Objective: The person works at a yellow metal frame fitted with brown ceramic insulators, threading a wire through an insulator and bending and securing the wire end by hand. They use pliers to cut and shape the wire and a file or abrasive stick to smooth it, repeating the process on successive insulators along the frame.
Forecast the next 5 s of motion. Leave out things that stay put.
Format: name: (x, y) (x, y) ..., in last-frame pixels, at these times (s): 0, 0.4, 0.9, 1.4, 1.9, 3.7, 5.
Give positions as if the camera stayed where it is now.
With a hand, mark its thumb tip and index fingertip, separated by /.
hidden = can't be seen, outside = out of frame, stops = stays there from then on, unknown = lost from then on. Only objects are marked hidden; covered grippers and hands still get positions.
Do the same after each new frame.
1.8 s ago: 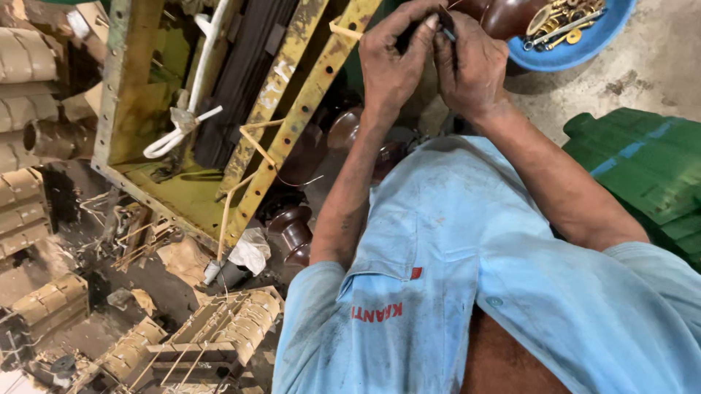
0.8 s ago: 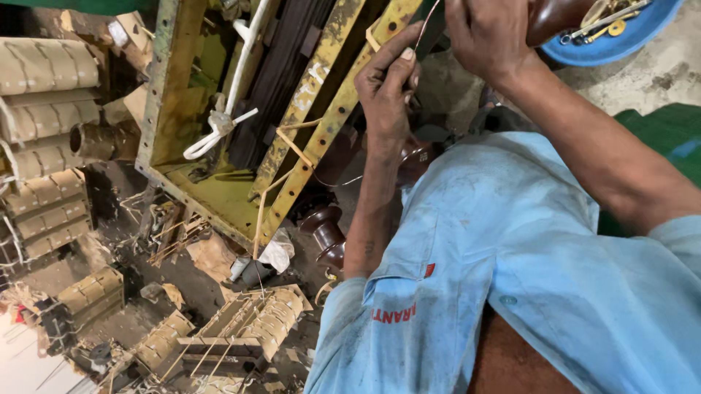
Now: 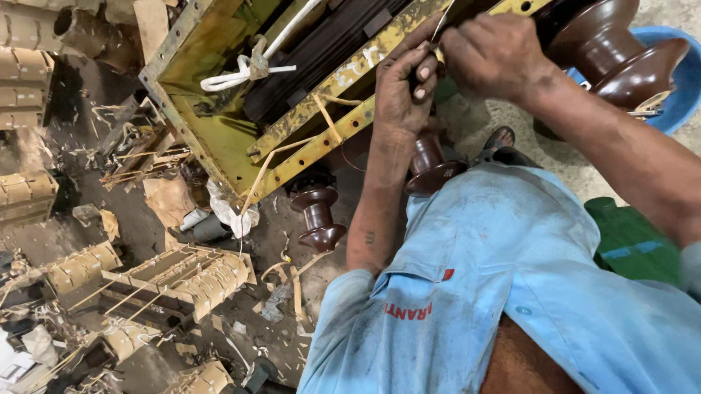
paper-sleeved copper lead wire: (440, 24) (438, 51) (448, 53) (460, 94) (465, 96) (510, 134) (500, 122)
blue utility knife: hidden hidden (500, 46) (564, 184) (586, 115) hidden (559, 88)
left hand: (422, 49)/(430, 22) (418, 50)/(427, 24) (472, 74)/(481, 64) (515, 127)/(514, 123) (516, 126)/(517, 124) (498, 106)/(498, 112) (497, 91)/(497, 95)
right hand: (463, 25)/(465, 22) (485, 26)/(482, 26) (505, 72)/(506, 69) (551, 110)/(554, 112) (582, 124)/(577, 119) (529, 108)/(529, 112) (502, 134)/(491, 135)

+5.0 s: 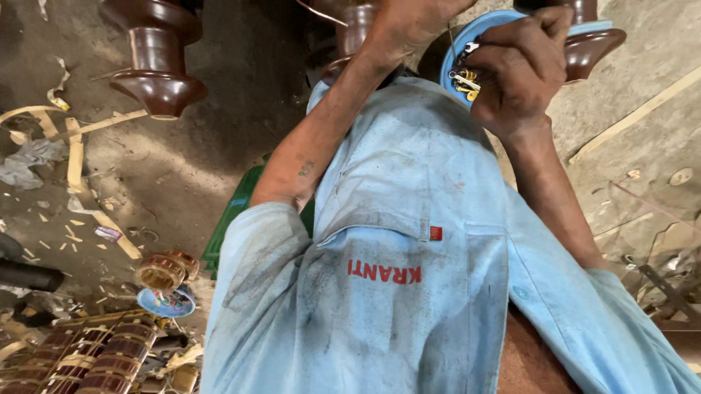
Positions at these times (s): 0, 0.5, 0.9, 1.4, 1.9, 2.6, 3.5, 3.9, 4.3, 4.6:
paper-sleeved copper lead wire: (451, 38) (472, 45) (491, 52) (518, 61) (521, 66) outside outside outside outside outside
blue utility knife: (580, 28) (525, 82) (495, 111) (467, 138) (483, 142) (496, 69) (468, 92) (455, 102) (475, 96) (491, 92)
right hand: (484, 53)/(480, 49) (487, 32)/(472, 26) (524, 66)/(528, 66) (512, 76)/(493, 84) (537, 102)/(520, 100) (485, 82)/(494, 86) (513, 52)/(502, 63) (486, 62)/(465, 60) (481, 48)/(451, 69) (492, 93)/(468, 115)

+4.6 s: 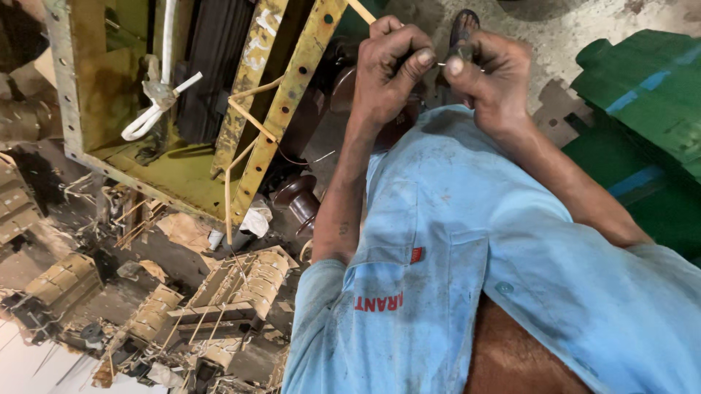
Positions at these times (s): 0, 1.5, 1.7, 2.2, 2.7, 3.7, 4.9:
paper-sleeved copper lead wire: (367, 15) hidden (400, 94) (403, 93) (393, 81) (387, 75) (423, 39)
blue utility knife: (460, 55) (422, 33) (372, 102) (380, 95) (388, 87) hidden (398, 59)
right hand: (455, 61)/(465, 85) (414, 86)/(399, 88) (388, 88)/(373, 95) (381, 95)/(368, 99) (390, 87)/(374, 97) (351, 80)/(349, 81) (424, 31)/(403, 53)

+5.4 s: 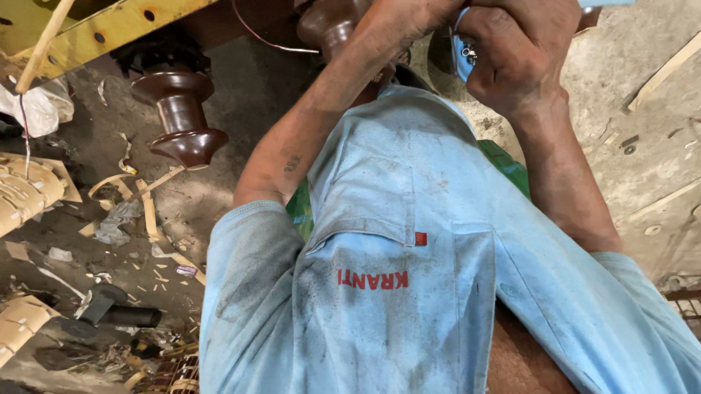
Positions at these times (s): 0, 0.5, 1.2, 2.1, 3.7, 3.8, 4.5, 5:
paper-sleeved copper lead wire: (475, 27) (500, 14) (513, 26) outside outside outside outside outside
blue utility knife: (597, 3) (492, 93) (477, 110) (469, 122) hidden hidden (503, 47) (534, 92)
left hand: outside/(454, 11) outside outside (500, 49)/(489, 40) outside outside outside (472, 5)/(461, 11)
right hand: (484, 35)/(471, 30) (515, 36)/(516, 39) (511, 48)/(488, 44) (523, 55)/(499, 79) outside outside outside outside/(478, 21)

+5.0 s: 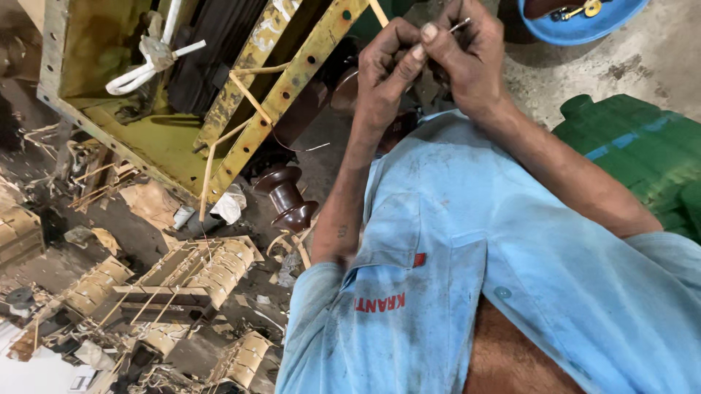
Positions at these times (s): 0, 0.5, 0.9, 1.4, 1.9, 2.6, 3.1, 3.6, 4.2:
paper-sleeved copper lead wire: (381, 16) (447, 77) (432, 96) hidden hidden (432, 76) (378, 57) (399, 56) (369, 72)
blue utility knife: (525, 82) (582, 110) (537, 37) (499, 37) (526, 59) (558, 84) hidden hidden hidden
left hand: (422, 48)/(421, 51) (435, 73)/(429, 73) (407, 93)/(419, 92) unknown
right hand: (434, 29)/(446, 45) (582, 45)/(567, 62) (449, 79)/(442, 82) (467, 109)/(446, 110) (434, 86)/(425, 95) (557, 37)/(566, 27) unknown

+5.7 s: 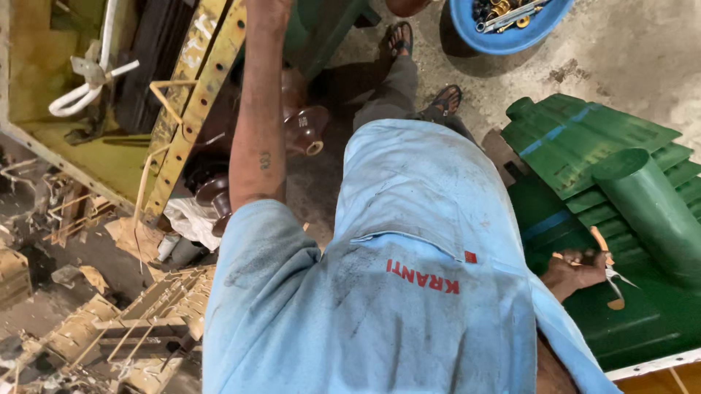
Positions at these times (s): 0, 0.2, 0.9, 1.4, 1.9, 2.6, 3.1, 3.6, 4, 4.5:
orange-handled long-nose pliers: (600, 263) (590, 231) outside outside outside outside outside outside outside outside
right hand: (621, 242)/(611, 236) (624, 242)/(604, 233) outside/(491, 2) outside outside (379, 34)/(368, 30) outside (385, 10)/outside (374, 8)/outside outside

